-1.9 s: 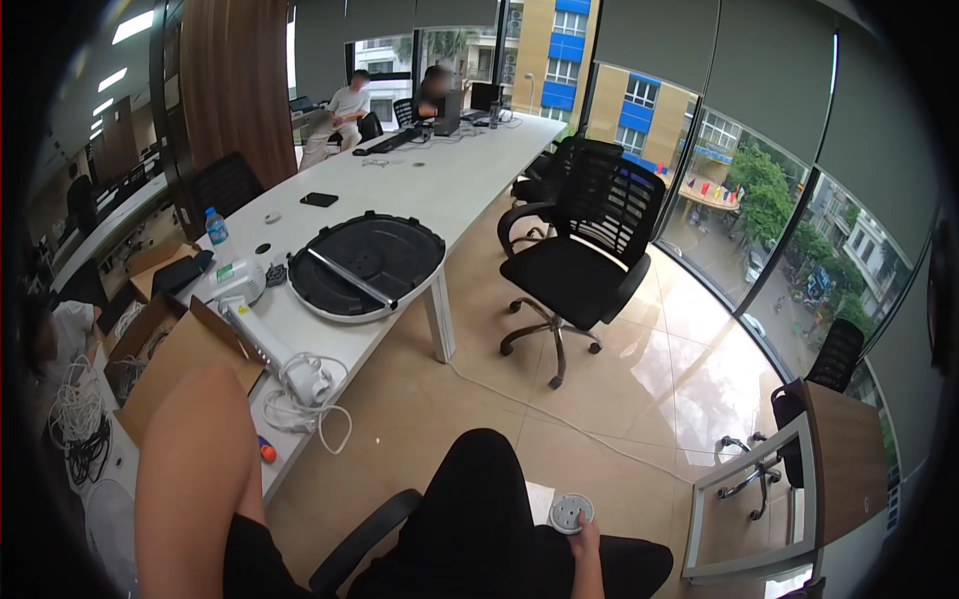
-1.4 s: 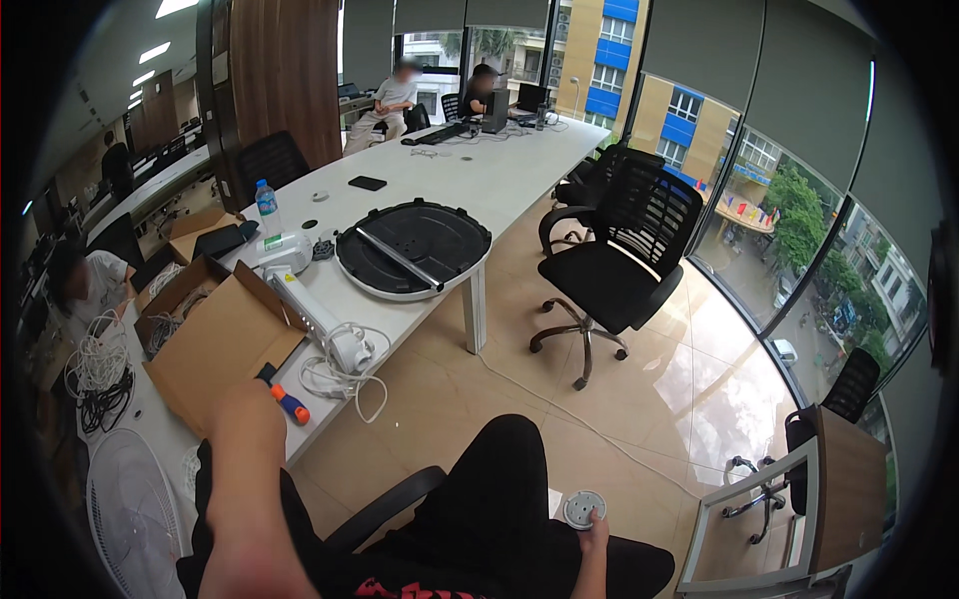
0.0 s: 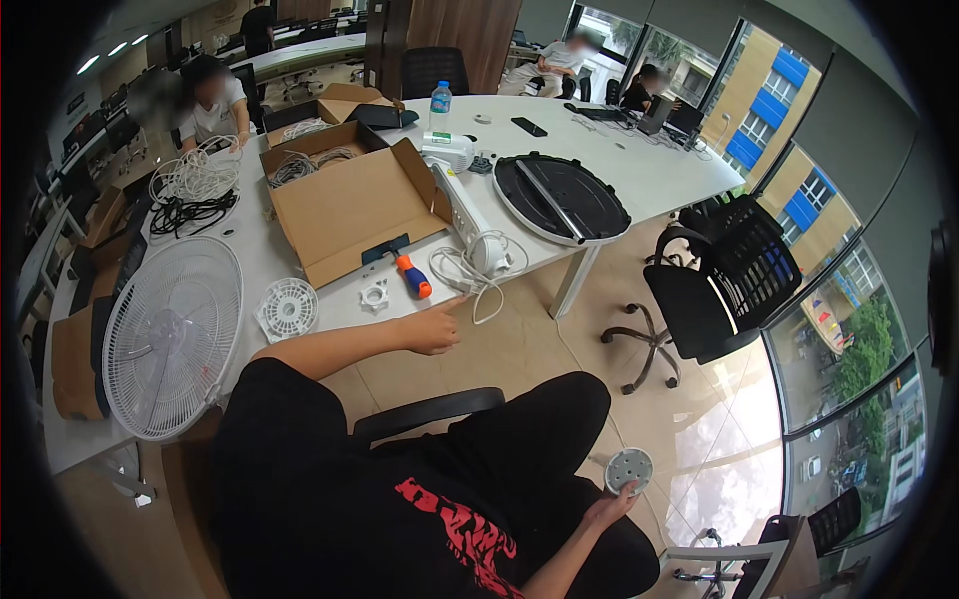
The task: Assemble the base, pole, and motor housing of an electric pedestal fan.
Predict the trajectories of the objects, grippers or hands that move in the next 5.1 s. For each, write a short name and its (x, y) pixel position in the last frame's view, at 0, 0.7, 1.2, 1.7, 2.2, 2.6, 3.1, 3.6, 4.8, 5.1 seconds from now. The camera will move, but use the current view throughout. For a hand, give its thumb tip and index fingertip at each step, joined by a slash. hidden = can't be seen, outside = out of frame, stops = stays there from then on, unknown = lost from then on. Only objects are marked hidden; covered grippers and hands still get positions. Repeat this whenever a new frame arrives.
white plastic fan pole: (628, 472) (582, 429) (569, 402) (563, 406) (551, 402) (572, 375) (611, 414) (624, 412) (620, 471) (615, 476)
chrome metal tube: (548, 199) (548, 199) (548, 199) (544, 193) (583, 191) (655, 382) (691, 415) (703, 408) (765, 447) (784, 429)
left hand: (448, 349)/(443, 343) (560, 402)/(565, 390) (566, 386)/(573, 399) (562, 396)/(571, 399) (547, 394)/(558, 403) (526, 385)/(552, 378) (492, 430)/(522, 422) (556, 447)/(577, 425) (550, 489)/(568, 452) (549, 492)/(566, 466)
right hand: (634, 484)/(639, 474) (593, 435)/(595, 426) (596, 372)/(608, 362) (560, 228)/(578, 211) (600, 247)/(607, 238) (603, 407)/(598, 414) (641, 409)/(649, 413) (612, 421)/(643, 412) (681, 474)/(716, 463) (671, 468)/(707, 449)

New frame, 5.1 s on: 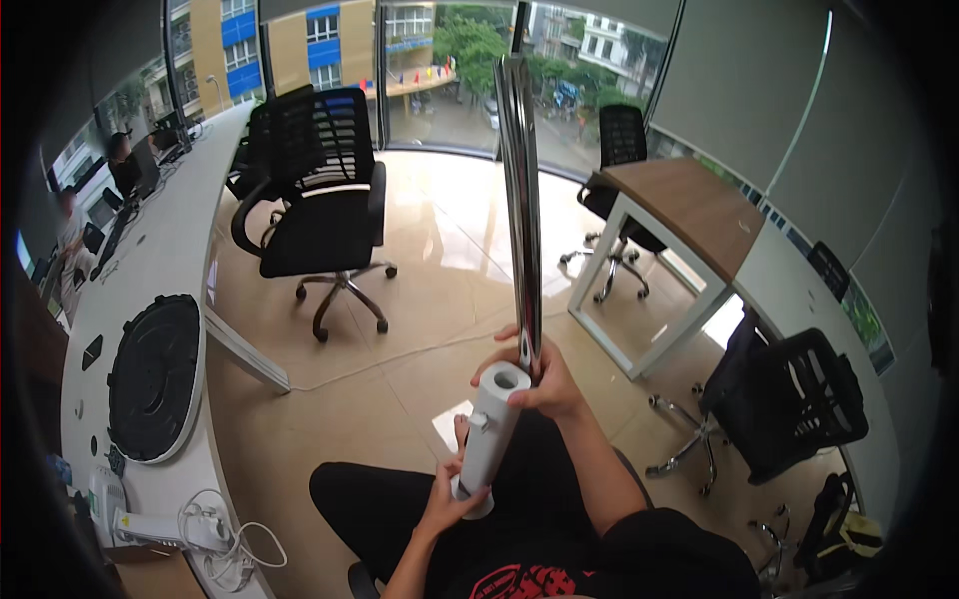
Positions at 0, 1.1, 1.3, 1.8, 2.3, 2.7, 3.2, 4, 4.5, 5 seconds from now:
white plastic fan pole: (487, 437) (489, 435) (494, 435) (476, 428) (451, 435) (443, 439) (455, 435) (441, 456) (440, 455) (428, 461)
chrome metal tube: (523, 222) (535, 225) (533, 199) (465, 242) (426, 262) (400, 302) (438, 356) (406, 391) (400, 394) (361, 403)
left hand: (489, 490)/(459, 465) (497, 492)/(469, 461) (498, 488)/(472, 458) (484, 486)/(455, 459) (472, 493)/(438, 466) (469, 494)/(432, 464) (473, 492)/(436, 462) (464, 504)/(429, 480) (463, 502)/(427, 479) (461, 505)/(420, 482)
right hand: (505, 404)/(493, 330) (540, 302)/(499, 262) (529, 314)/(500, 260) (473, 348)/(441, 280) (442, 341)/(408, 294) (430, 393)/(391, 347) (467, 336)/(403, 305) (414, 385)/(377, 377) (399, 389)/(370, 375) (356, 398)/(326, 388)

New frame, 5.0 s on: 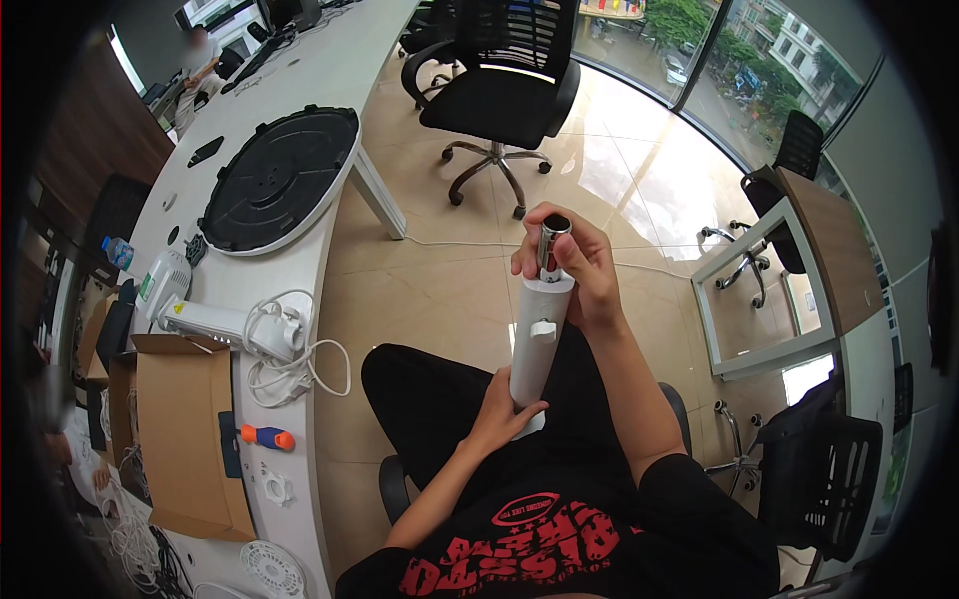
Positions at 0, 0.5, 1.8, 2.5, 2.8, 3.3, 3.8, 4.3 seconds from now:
white plastic fan pole: (535, 347) (512, 320) (503, 347) (516, 337) (516, 345) (490, 351) (469, 356) (448, 397)
chrome metal tube: (553, 247) (498, 204) (483, 209) (510, 219) (511, 219) (462, 259) (458, 300) (446, 376)
left hand: (544, 404)/(516, 366) (535, 387)/(505, 354) (534, 390)/(508, 363) (539, 394)/(511, 365) (541, 395)/(510, 366) (530, 398)/(499, 350) (502, 389)/(465, 355) (479, 406)/(438, 384)
right hand: (561, 237)/(519, 219) (501, 230)/(496, 196) (496, 292)/(493, 282) (520, 302)/(516, 290) (509, 300)/(525, 284) (454, 368)/(470, 348) (448, 394)/(454, 362) (415, 458)/(440, 441)

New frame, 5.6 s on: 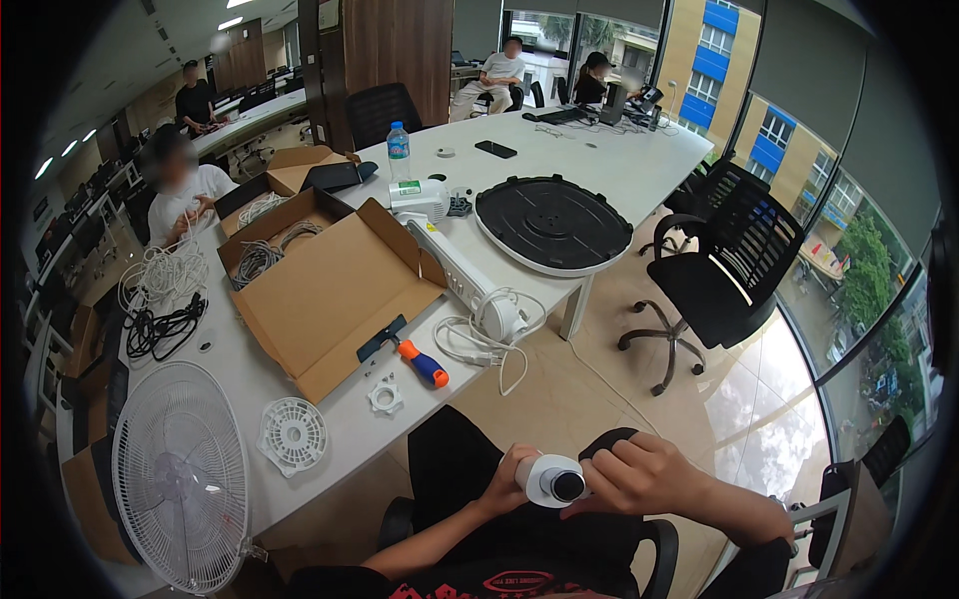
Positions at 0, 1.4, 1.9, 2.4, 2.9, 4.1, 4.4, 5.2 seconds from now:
white plastic fan pole: (539, 479) (469, 443) (480, 432) (499, 446) (516, 462) (541, 465) (540, 466) (544, 459)
chrome metal tube: (563, 485) (421, 402) (444, 384) (468, 388) (492, 424) (548, 419) (544, 422) (556, 400)
left hand: (547, 488)/(539, 462) (535, 491)/(525, 462) (539, 492)/(532, 464) (541, 490)/(533, 468) (556, 499)/(551, 472) (558, 500)/(553, 469) (556, 499)/(552, 468) (557, 500)/(559, 475)
right hand: (568, 504)/(596, 470) (515, 462)/(546, 439) (530, 449)/(556, 448) (546, 449)/(577, 443) (572, 468)/(578, 459) (564, 457)/(579, 459) (568, 449)/(574, 464) (565, 462)/(589, 449)

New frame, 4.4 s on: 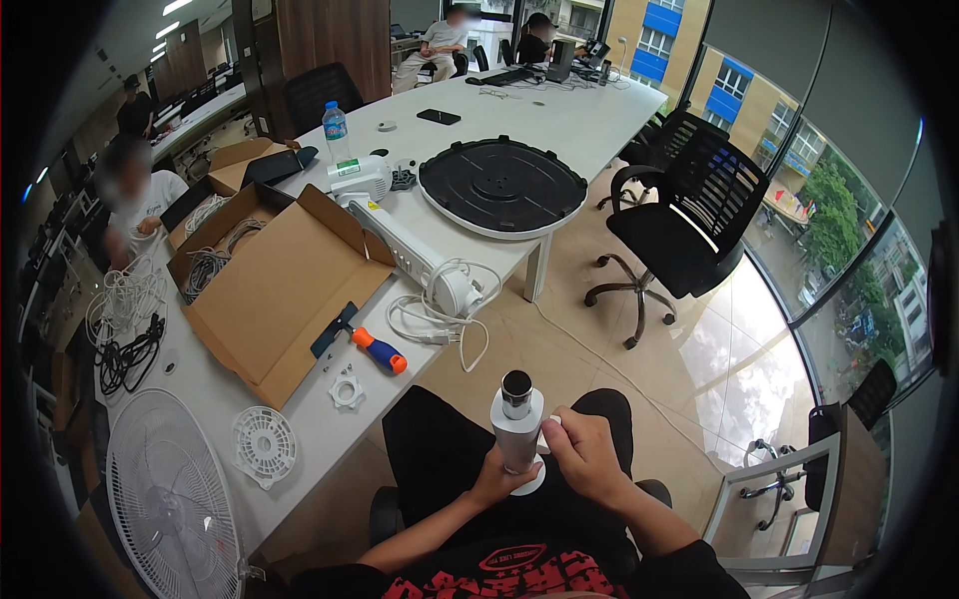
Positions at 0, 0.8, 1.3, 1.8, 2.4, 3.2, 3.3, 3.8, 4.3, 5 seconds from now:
white plastic fan pole: (517, 439) (521, 431) (548, 440) (603, 401) (634, 407) (610, 458) (609, 463) (620, 450) stops
chrome metal tube: (515, 392) (524, 369) (585, 400) (699, 391) (740, 420) hidden hidden hidden hidden hidden
left hand: (539, 470)/(530, 439) (540, 472)/(538, 446) (547, 484)/(549, 444) (527, 427)/(505, 393) (547, 387)/(565, 385) (612, 456)/(615, 439) (610, 459)/(615, 441) (612, 374)/(614, 355) (521, 236)/(517, 206) (522, 219)/(522, 209)
right hand: (539, 425)/(548, 438) (538, 439)/(562, 422) (533, 479)/(536, 404) (610, 424)/(646, 366) (722, 418)/(705, 406) (643, 449)/(621, 446) (627, 454)/(613, 454) (633, 448)/(624, 446) (637, 449)/(632, 449) (635, 449)/(625, 448)

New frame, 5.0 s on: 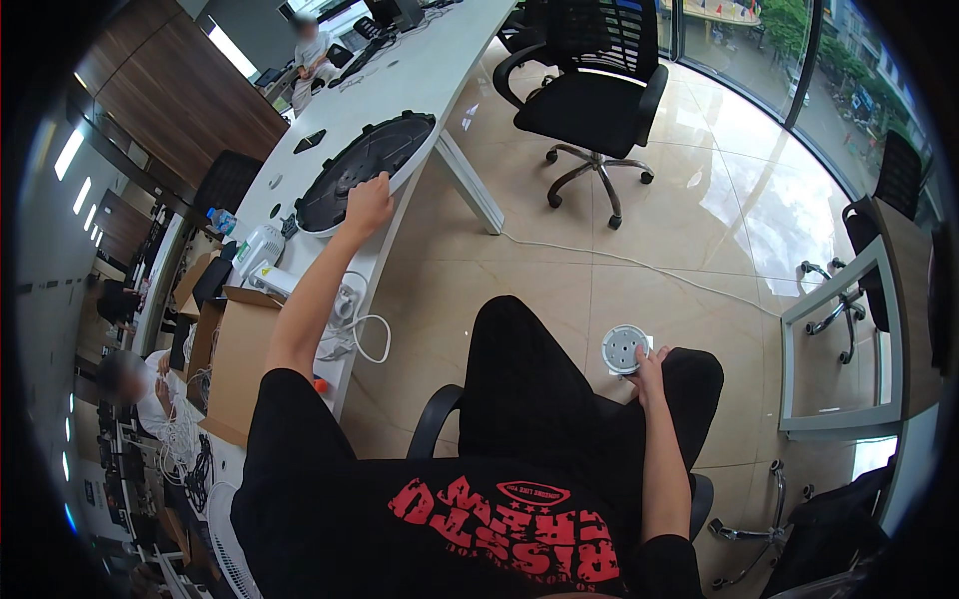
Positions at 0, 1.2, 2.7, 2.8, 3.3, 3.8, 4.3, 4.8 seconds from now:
round black and white fan base: (366, 172) (603, 238) (652, 323) (649, 320) (636, 312) (631, 304) (630, 341) (634, 322)
left hand: (389, 192)/(382, 184) (580, 210)/(575, 197) (624, 397)/(638, 385) (627, 400)/(640, 387) (622, 406)/(641, 390) (627, 401)/(639, 383) (635, 368)/(641, 340) (646, 349)/(631, 295)
right hand: (638, 343)/(633, 344) (636, 338)/(634, 335) (673, 349)/(650, 343) (673, 352)/(651, 346) (670, 360)/(649, 355) (660, 373)/(641, 367) (665, 373)/(646, 367) (694, 371)/(676, 362)

